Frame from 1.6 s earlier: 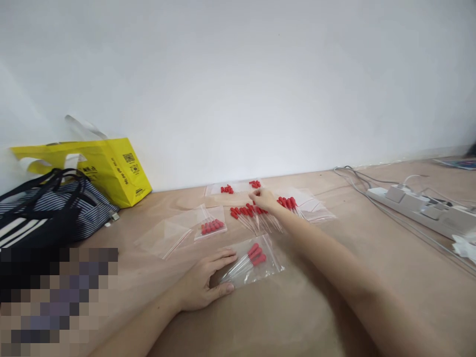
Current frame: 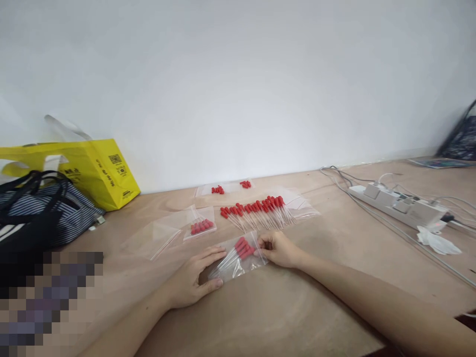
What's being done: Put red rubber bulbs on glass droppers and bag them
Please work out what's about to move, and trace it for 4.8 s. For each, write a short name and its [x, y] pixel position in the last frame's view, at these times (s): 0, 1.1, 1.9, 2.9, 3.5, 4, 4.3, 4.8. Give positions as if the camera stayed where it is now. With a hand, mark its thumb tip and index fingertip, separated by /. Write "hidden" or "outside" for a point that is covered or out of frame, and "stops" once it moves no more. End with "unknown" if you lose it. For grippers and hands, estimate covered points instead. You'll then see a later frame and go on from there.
clear zip bag: [238, 257] [241, 258] [238, 257] [235, 260] [231, 251] [228, 243] stops
glass dropper with red bulb: hidden [269, 217] [255, 256] [233, 269] hidden hidden hidden hidden
left hand: [222, 281]/[229, 254] [219, 284]/[228, 255] [221, 282]/[228, 254] [207, 267]/[221, 250] [217, 262]/[223, 246] [217, 264]/[223, 265] [216, 263]/[219, 266] [218, 261]/[223, 262]
right hand: [257, 253]/[261, 255] [271, 195]/[271, 196] [265, 249]/[261, 245] [259, 248]/[257, 248] [254, 263]/[245, 255] [247, 252]/[244, 252] [246, 248]/[246, 252] [247, 249]/[250, 253]

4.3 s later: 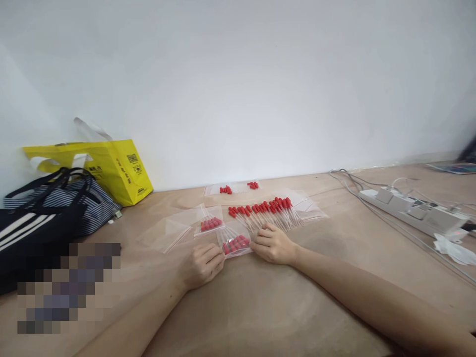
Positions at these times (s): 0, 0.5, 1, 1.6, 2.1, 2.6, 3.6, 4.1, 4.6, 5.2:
clear zip bag: [234, 241] [236, 240] [236, 238] [234, 240] [232, 246] [229, 260] [211, 220] stops
clear zip bag: hidden hidden hidden hidden hidden [185, 221] [185, 219] [187, 215] [210, 217] [229, 253]
left hand: [225, 258]/[227, 262] [226, 256]/[231, 258] [242, 253]/[245, 254] [224, 249]/[224, 250] [220, 237]/[213, 241] [231, 278]/[230, 270] [189, 211]/[187, 209] [188, 208]/[185, 206] [207, 226]/[207, 227] [236, 274]/[237, 244]
right hand: [253, 246]/[253, 250] [254, 246]/[257, 251] [250, 251]/[256, 257] [252, 251]/[253, 256] [252, 254]/[255, 258] [255, 279]/[249, 269] [256, 268]/[254, 266] [256, 267]/[254, 265] [257, 262]/[255, 260] [256, 260]/[247, 255]

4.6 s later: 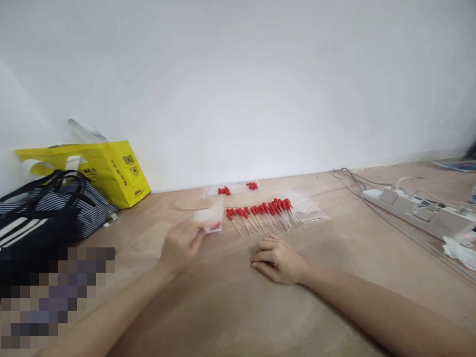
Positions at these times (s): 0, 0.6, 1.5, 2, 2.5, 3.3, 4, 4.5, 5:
clear zip bag: [206, 220] [225, 259] [217, 258] [223, 263] [228, 258] [233, 263] stops
glass dropper with red bulb: hidden hidden hidden hidden hidden hidden [259, 216] [264, 237] [234, 263]
left hand: [203, 230]/[203, 230] [233, 281]/[235, 248] [238, 284]/[236, 252] [235, 284]/[236, 252] [225, 276]/[229, 244] stops
right hand: [255, 267]/[253, 266] [254, 266]/[244, 261] [253, 285]/[236, 257] [252, 276]/[240, 266] [259, 299]/[236, 266] [251, 242]/[253, 244] [255, 200]/[255, 201] [272, 220]/[276, 222] [245, 260]/[245, 261]

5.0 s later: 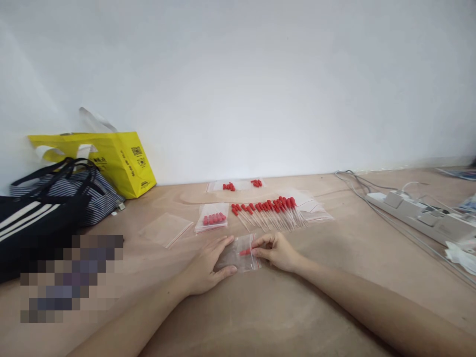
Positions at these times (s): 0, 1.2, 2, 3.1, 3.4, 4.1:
glass dropper with red bulb: hidden hidden [255, 244] [240, 254] [240, 253] [247, 251]
glass dropper with red bulb: hidden hidden hidden [237, 213] [247, 217] [280, 229]
left hand: [233, 268]/[234, 239] [220, 273]/[225, 244] [224, 271]/[228, 244] [217, 269]/[223, 243] [219, 272]/[225, 247] [225, 270]/[231, 245]

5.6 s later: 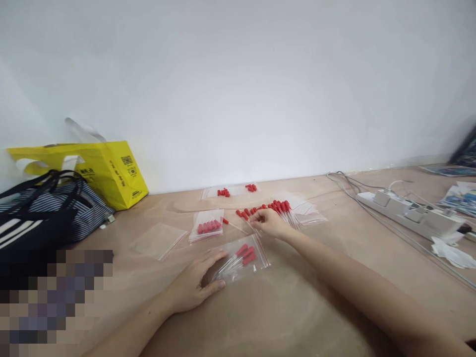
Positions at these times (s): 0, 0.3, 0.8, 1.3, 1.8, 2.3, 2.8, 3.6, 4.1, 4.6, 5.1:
glass dropper with red bulb: [232, 225] [228, 221] [273, 227] [267, 240] [247, 264] [240, 263] [240, 263] [240, 262] hidden hidden hidden
glass dropper with red bulb: hidden hidden hidden hidden hidden hidden [243, 214] [277, 234] [258, 251] [245, 264] [237, 269]
right hand: [252, 226]/[250, 226] [227, 228]/[227, 215] [276, 214]/[277, 203] [270, 233]/[275, 229] [259, 261]/[256, 261] [258, 254]/[257, 259] [236, 215]/[239, 212] [285, 215]/[287, 218] [267, 240]/[270, 240] [259, 259]/[261, 246] [254, 264]/[255, 250]

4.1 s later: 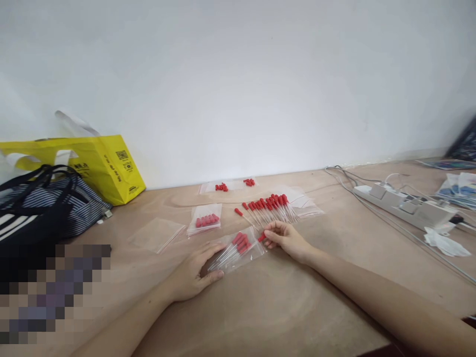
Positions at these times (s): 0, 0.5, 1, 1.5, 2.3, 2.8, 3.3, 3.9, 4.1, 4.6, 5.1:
clear zip bag: [238, 250] [236, 251] [235, 254] [240, 241] [237, 237] [236, 237] [237, 236] [235, 236] [234, 236] [239, 241] [240, 246]
glass dropper with red bulb: [255, 244] [242, 256] [234, 261] hidden hidden hidden hidden hidden hidden hidden hidden
right hand: [264, 233]/[267, 233] [256, 251]/[258, 239] [251, 257]/[252, 243] [266, 251]/[261, 246] [258, 251]/[256, 246] [255, 247]/[256, 247] [253, 247]/[258, 251] [247, 248]/[252, 252] [250, 247]/[253, 252] [260, 252]/[263, 258] [256, 273]/[259, 265]

